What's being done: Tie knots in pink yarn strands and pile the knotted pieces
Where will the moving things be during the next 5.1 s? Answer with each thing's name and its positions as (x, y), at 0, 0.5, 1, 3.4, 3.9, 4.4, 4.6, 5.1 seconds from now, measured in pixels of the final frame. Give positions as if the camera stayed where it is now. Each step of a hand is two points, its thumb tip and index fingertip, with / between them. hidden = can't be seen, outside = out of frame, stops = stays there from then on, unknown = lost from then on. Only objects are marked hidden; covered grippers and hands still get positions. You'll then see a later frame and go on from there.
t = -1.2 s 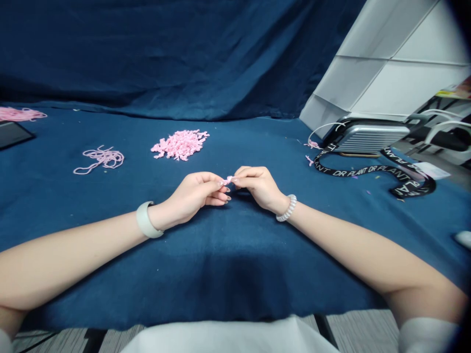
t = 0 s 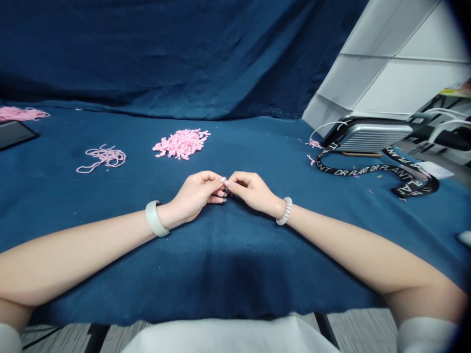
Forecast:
pink yarn strand: hidden hidden hidden hidden (83, 167) (40, 96) (13, 78) (142, 109)
left hand: (227, 180)/(224, 184) (224, 177)/(222, 182) (224, 179)/(223, 179) (187, 146)/(189, 145) (100, 157)/(84, 148) (25, 80)/(17, 71) (23, 55)/(14, 40) (126, 69)/(148, 81)
right hand: (225, 183)/(229, 193) (230, 178)/(233, 190) (229, 175)/(231, 187) (120, 248)/(86, 232) (136, 246)/(130, 226) (137, 246)/(134, 227) (137, 246)/(134, 227) (158, 152)/(171, 130)

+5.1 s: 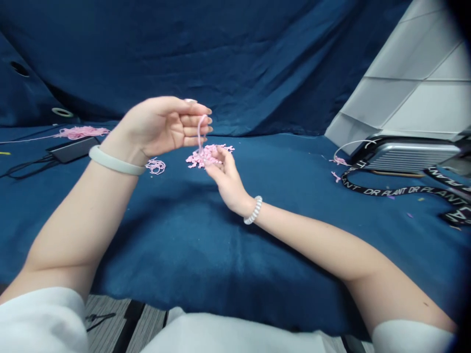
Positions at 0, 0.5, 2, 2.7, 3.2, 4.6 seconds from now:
pink yarn strand: (199, 132) (215, 132) (229, 136) (257, 212) (255, 211) (248, 202)
left hand: (195, 107)/(207, 114) (207, 125)/(215, 116) (212, 93)/(237, 116) (259, 194)/(260, 190) (256, 191)/(258, 191) (256, 183)/(256, 184)
right hand: (203, 164)/(211, 147) (214, 144)/(219, 167) (238, 144)/(236, 135) (268, 183)/(269, 182) (272, 176)/(271, 184) (257, 180)/(258, 172)

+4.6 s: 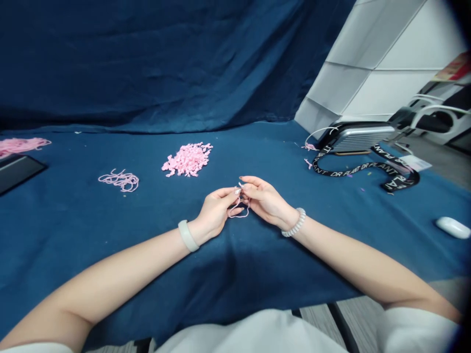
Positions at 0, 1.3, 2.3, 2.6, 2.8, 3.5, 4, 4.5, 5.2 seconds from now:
pink yarn strand: (238, 213) (240, 217) (244, 212) (245, 212) (245, 212) (234, 198) (234, 201) (235, 189) (234, 205)
left hand: (242, 192)/(242, 192) (245, 200)/(249, 201) (246, 198)/(247, 203) (248, 201)/(246, 207) (249, 202)/(245, 209) (235, 185)/(234, 186) (235, 183)/(233, 186) (226, 174)/(224, 179) (233, 187)/(232, 189)
right hand: (243, 190)/(243, 180) (239, 201)/(238, 192) (244, 198)/(238, 196) (243, 195)/(244, 200) (246, 190)/(245, 195) (234, 213)/(229, 210) (237, 211)/(232, 218) (240, 197)/(242, 205) (243, 193)/(246, 197)

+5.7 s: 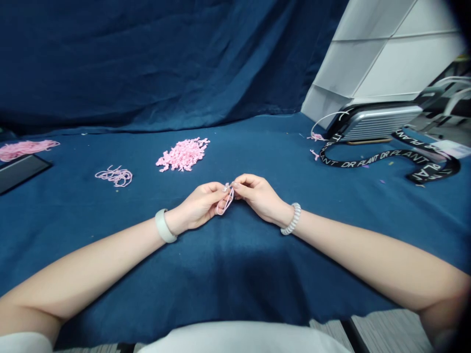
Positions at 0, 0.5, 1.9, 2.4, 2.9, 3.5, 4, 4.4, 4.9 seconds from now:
pink yarn strand: (228, 200) (228, 203) (224, 209) (229, 208) (236, 202) (233, 191) stops
left hand: (232, 190)/(227, 197) (235, 194)/(228, 201) (237, 199)/(229, 208) (237, 199)/(232, 208) (240, 203)/(240, 203) (236, 193)/(233, 197) (239, 196)/(241, 198) (235, 200)/(233, 204) (236, 224)/(237, 214)
right hand: (232, 185)/(235, 189) (232, 187)/(235, 190) (228, 195)/(220, 195) (230, 192)/(233, 199) (232, 183)/(239, 191) (237, 176)/(238, 186) (238, 176)/(239, 188) (237, 177)/(239, 189) (232, 182)/(238, 195)

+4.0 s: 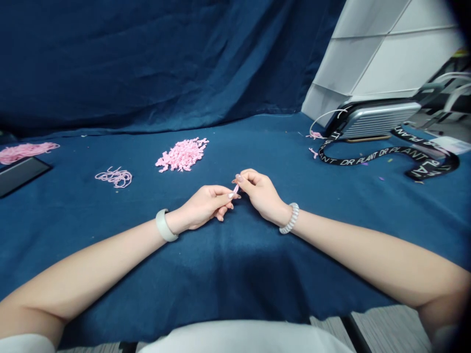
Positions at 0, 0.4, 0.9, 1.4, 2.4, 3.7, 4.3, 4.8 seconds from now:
pink yarn strand: (235, 190) (234, 190) (233, 193) (233, 196) (233, 203) (227, 183) (231, 187) (231, 195)
left hand: (237, 195)/(239, 198) (233, 200)/(231, 203) (234, 223)/(235, 213) (240, 199)/(231, 195) (237, 227)/(236, 222) (231, 190)/(229, 186) (232, 188)/(230, 192) (235, 197)/(235, 200)
right hand: (236, 176)/(237, 188) (235, 176)/(237, 189) (230, 182)/(236, 195) (232, 180)/(234, 193) (228, 189)/(237, 201) (229, 187)/(235, 196) (233, 182)/(237, 192) (235, 186)/(233, 194)

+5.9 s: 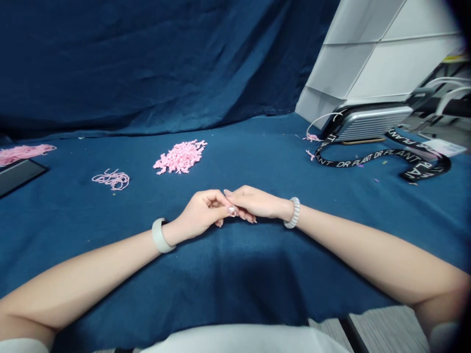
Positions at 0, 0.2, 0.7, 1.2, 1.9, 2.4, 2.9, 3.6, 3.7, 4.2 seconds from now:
pink yarn strand: (233, 210) (231, 209) (228, 198) (227, 194) (224, 195) (226, 198) (228, 199) (228, 201) (229, 201) hidden
left hand: (235, 211)/(229, 211) (234, 209)/(226, 211) (229, 196)/(223, 200) (227, 192)/(223, 195) (225, 192)/(219, 195) (228, 196)/(219, 200) (229, 196)/(221, 201) (232, 200)/(224, 204) (233, 200)/(226, 204) (224, 186)/(223, 186)
right hand: (221, 193)/(236, 214) (221, 199)/(233, 211) (226, 191)/(230, 201) (231, 190)/(230, 197) (230, 203)/(228, 205) (230, 197)/(226, 198) (230, 200)/(227, 201) (232, 202)/(229, 205) (233, 202)/(228, 206) (234, 204)/(235, 206)

